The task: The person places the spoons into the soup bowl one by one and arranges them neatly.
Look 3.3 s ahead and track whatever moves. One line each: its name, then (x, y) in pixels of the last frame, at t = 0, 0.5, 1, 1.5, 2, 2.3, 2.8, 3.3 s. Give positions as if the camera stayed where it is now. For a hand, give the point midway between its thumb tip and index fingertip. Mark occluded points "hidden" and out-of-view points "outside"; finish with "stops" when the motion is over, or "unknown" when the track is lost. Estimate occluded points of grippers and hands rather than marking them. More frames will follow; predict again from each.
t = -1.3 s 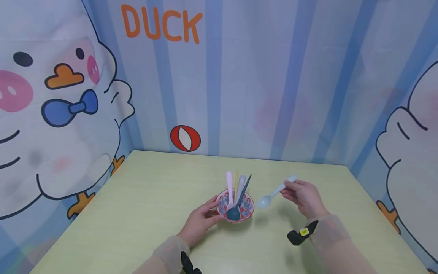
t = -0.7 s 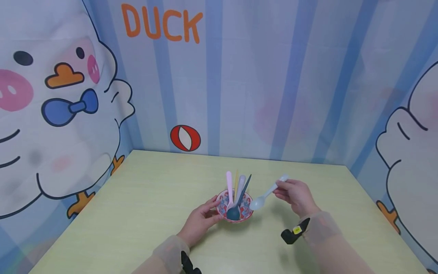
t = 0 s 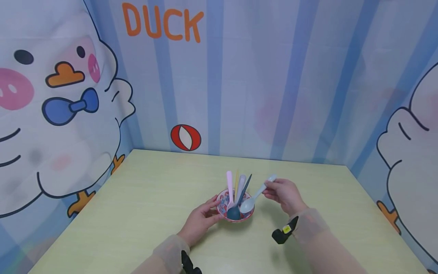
light blue plastic spoon: (258, 194) (252, 195) (248, 197) (247, 198) (246, 199) (246, 200) (243, 199) hidden
right hand: (261, 179) (255, 180) (252, 181) (250, 182) stops

